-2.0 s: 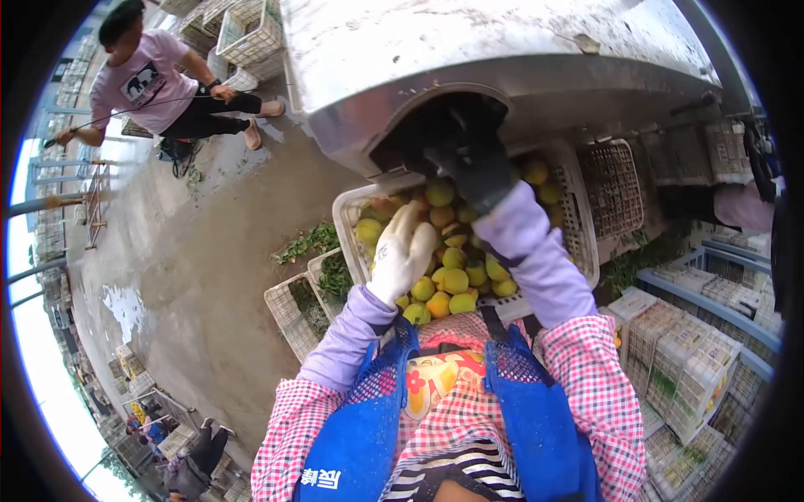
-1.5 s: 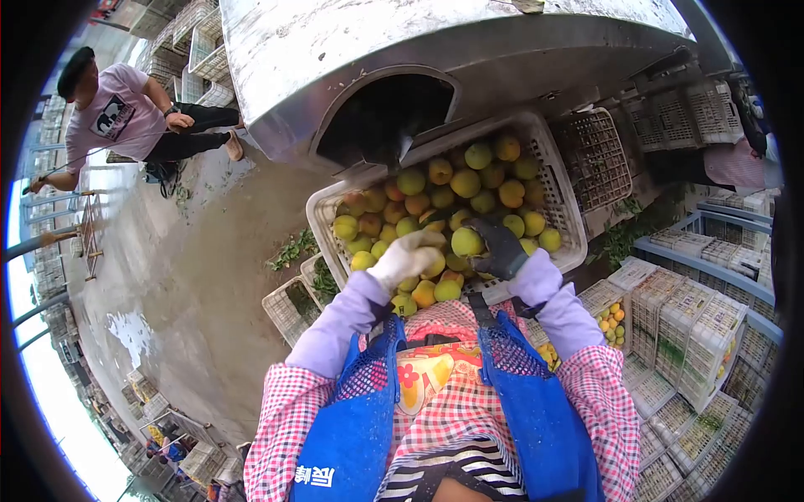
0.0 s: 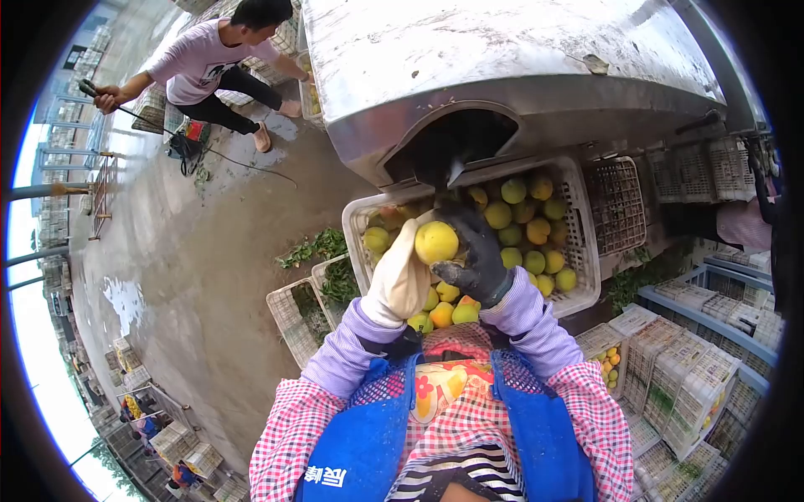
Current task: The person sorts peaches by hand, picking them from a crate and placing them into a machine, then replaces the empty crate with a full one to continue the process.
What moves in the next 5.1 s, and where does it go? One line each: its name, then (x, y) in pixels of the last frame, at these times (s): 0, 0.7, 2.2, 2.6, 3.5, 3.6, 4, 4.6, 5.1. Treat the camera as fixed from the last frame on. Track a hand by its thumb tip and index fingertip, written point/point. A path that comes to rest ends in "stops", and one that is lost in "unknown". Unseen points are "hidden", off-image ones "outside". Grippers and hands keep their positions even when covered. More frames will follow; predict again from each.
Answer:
green peach with leaf: hidden hidden (412, 230) (430, 228) hidden hidden hidden hidden hidden
yellow peach: hidden hidden hidden hidden hidden hidden (495, 239) (454, 231) hidden
green peach: hidden hidden hidden hidden hidden hidden hidden (431, 266) (403, 277)
left hand: (408, 224)/(433, 209) (443, 232)/(419, 209) (385, 215)/(408, 202) (410, 221)/(415, 201) (452, 254)/(451, 217) (451, 254)/(451, 218) (459, 247)/(450, 216) (430, 238)/(435, 218) (392, 238)/(400, 205)
right hand: (429, 273)/(439, 214) (494, 190)/(505, 166) (417, 210)/(430, 157) (417, 261)/(443, 203) (485, 225)/(488, 196) (484, 225)/(488, 197) (490, 262)/(495, 218) (443, 258)/(465, 206) (410, 168)/(434, 125)

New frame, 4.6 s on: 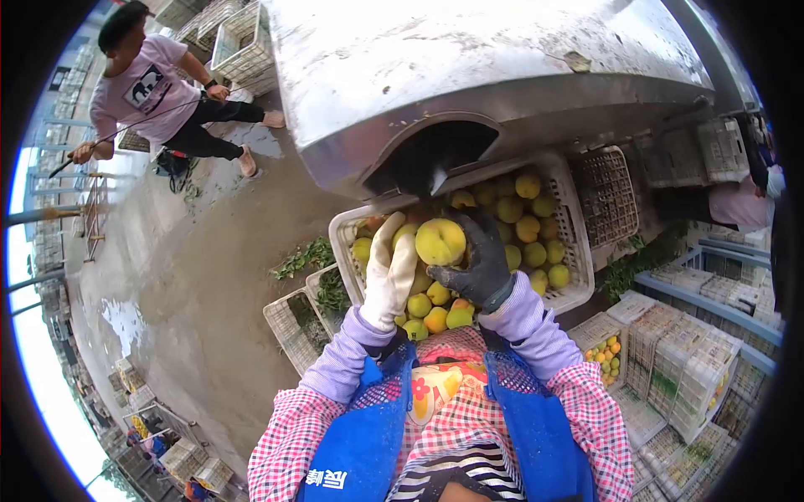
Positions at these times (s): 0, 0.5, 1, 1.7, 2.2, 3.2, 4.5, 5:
yellow peach with leaf: (406, 238) (391, 242) (417, 250) (414, 149) hidden hidden hidden hidden
green peach: (418, 279) (391, 293) (400, 302) (397, 264) (412, 248) hidden hidden hidden
yellow-orange peach: hidden hidden hidden hidden hidden hidden (399, 239) (410, 153)
left hand: (416, 250)/(419, 230) (376, 256)/(383, 220) (378, 245)/(419, 237) (347, 225)/(384, 209) (372, 227)/(410, 216) (472, 242)/(442, 217) (394, 255)/(384, 219) (381, 238)/(393, 218)
right hand: (430, 269)/(449, 215) (391, 181)/(413, 135) (404, 287)/(406, 212) (412, 214)/(408, 170) (406, 281)/(415, 223) (468, 216)/(474, 191) (405, 258)/(412, 191) (391, 170)/(419, 132)

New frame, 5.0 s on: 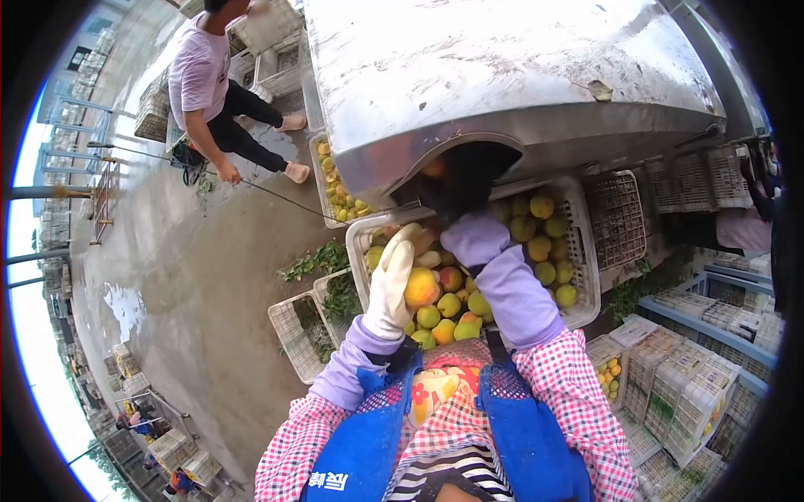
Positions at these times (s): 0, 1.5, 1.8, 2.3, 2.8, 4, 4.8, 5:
yellow-green peach: hidden hidden (486, 265) (449, 229) hidden hidden hidden hidden
yellow peach with leaf: hidden hidden (449, 279) (411, 285) (428, 266) hidden hidden hidden
left hand: (402, 248)/(413, 229) (462, 266)/(476, 242) (455, 270)/(462, 254) (404, 254)/(418, 235) (410, 253)/(405, 218) (433, 265)/(417, 250) (426, 254)/(450, 248) (434, 258)/(456, 244)
right hand: (415, 182)/(444, 147) (483, 272)/(485, 256) (475, 285)/(487, 251) (432, 240)/(464, 201) (417, 285)/(435, 232) (417, 247)/(424, 232) (447, 281)/(461, 238) (442, 284)/(469, 233)

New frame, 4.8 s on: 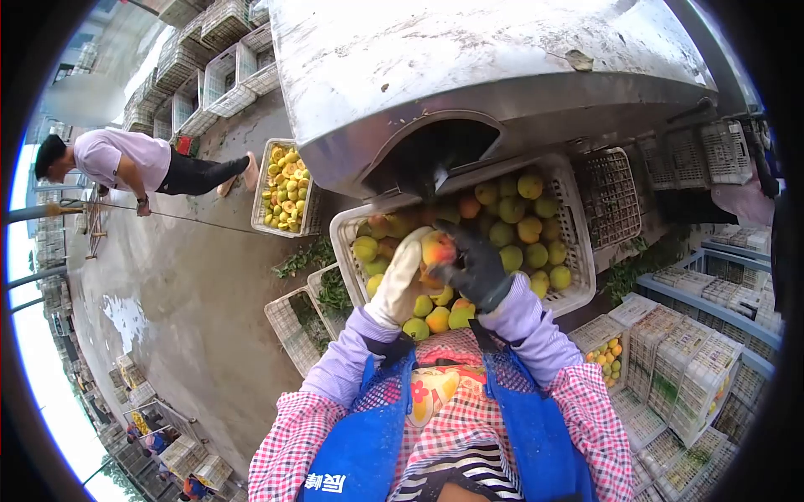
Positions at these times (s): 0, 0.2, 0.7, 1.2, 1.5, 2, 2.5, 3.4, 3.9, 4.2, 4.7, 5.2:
red and yellow peach: (430, 279) (429, 278) (403, 255) (415, 255) (414, 176) hidden hidden hidden hidden hidden hidden hidden
yellow-green peach: hidden hidden hidden hidden hidden hidden (407, 257) (409, 253) (412, 184) (413, 164) hidden hidden
yellow-green peach: hidden hidden hidden hidden hidden hidden (412, 295) (407, 297) (399, 274) (398, 273) (395, 262) (408, 245)
left hand: (408, 241)/(434, 234) (416, 246)/(439, 230) (379, 246)/(390, 224) (391, 232)/(403, 210) (360, 233)/(374, 222) (402, 289)/(415, 265) (411, 260)/(401, 238) (382, 246)/(417, 239) (372, 225)/(411, 217) (369, 229)/(405, 220) (367, 230)/(394, 219) (383, 231)/(401, 208)
right hand: (433, 268)/(445, 223) (426, 271)/(451, 217) (417, 216)/(417, 180) (408, 285)/(411, 220) (403, 193)/(419, 162) (439, 218)/(437, 202) (433, 261)/(442, 216) (409, 283)/(407, 220) (401, 205)/(416, 164) (398, 177)/(419, 142) (399, 190)/(417, 148) (400, 269)/(410, 213)

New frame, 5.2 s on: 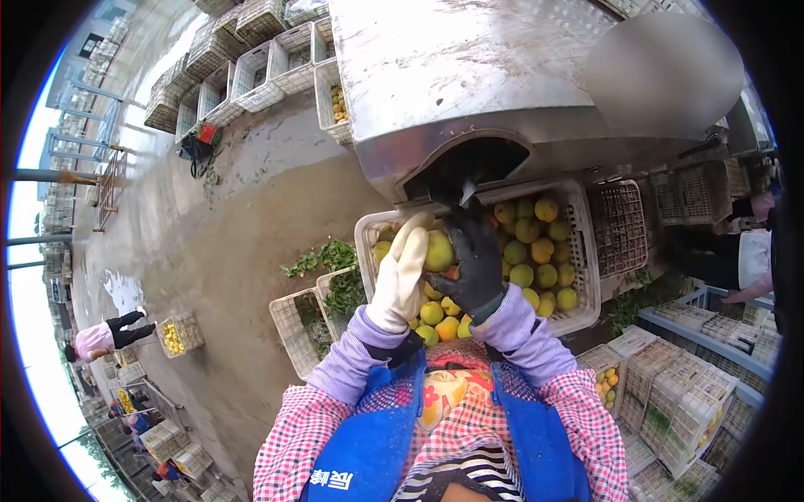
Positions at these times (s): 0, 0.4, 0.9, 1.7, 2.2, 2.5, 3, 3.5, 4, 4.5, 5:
red and yellow peach: hidden hidden hidden (418, 242) (414, 246) (441, 255) hidden hidden hidden hidden hidden
yellow peach with leaf: hidden hidden hidden (413, 288) (418, 290) (421, 298) (416, 258) (429, 247) hidden hidden hidden
left hand: (416, 233)/(432, 215) (399, 250)/(380, 230) (424, 244)/(405, 228) (414, 249)/(431, 236) (422, 253)/(412, 223) (416, 250)/(438, 238) (395, 229)/(412, 216) (402, 230)/(423, 214) (403, 255)/(388, 236) (433, 258)/(405, 246) (443, 268)/(425, 254)
right hand: (424, 272)/(440, 220) (435, 179)/(452, 155) (436, 252)/(437, 231) (448, 288)/(464, 235) (432, 195)/(450, 157) (439, 285)/(443, 230) (432, 219)/(442, 182) (418, 267)/(440, 220) (433, 170)/(452, 146) (454, 278)/(450, 267) (466, 293)/(463, 250)

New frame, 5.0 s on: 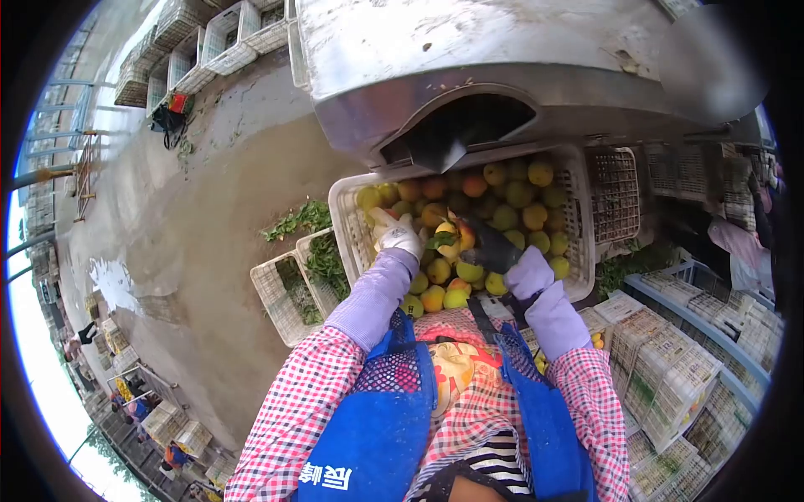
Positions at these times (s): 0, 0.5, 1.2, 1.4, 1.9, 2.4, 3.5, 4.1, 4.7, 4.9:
leafy red and yellow peach: (454, 237) (466, 205) (436, 141) (433, 125) hidden hidden hidden hidden hidden hidden
red-orange peach: hidden hidden (419, 244) (405, 234) (430, 235) (442, 192) hidden hidden hidden hidden
yellow peach: hidden hidden (399, 251) (375, 250) (388, 274) (389, 220) hidden hidden hidden hidden
green peach: hidden (396, 268) (390, 288) (381, 290) (388, 311) (394, 267) (398, 242) (432, 176) hidden hidden
left hand: (428, 233)/(408, 217) (406, 229)/(411, 231) (372, 233)/(408, 231) (342, 231)/(389, 221) (346, 247)/(408, 240) (348, 200)/(404, 200) (355, 189)/(395, 182) (365, 201)/(385, 190) (423, 250)/(410, 223) (419, 249)/(404, 222)
right hand: (455, 263)/(451, 215) (447, 234)/(466, 178) (425, 160)/(464, 115) (412, 146)/(438, 108) (423, 272)/(428, 202) (424, 211)/(457, 161) (405, 204)/(419, 147) (413, 195)/(438, 149) (438, 217)/(431, 206) (439, 226)/(432, 208)

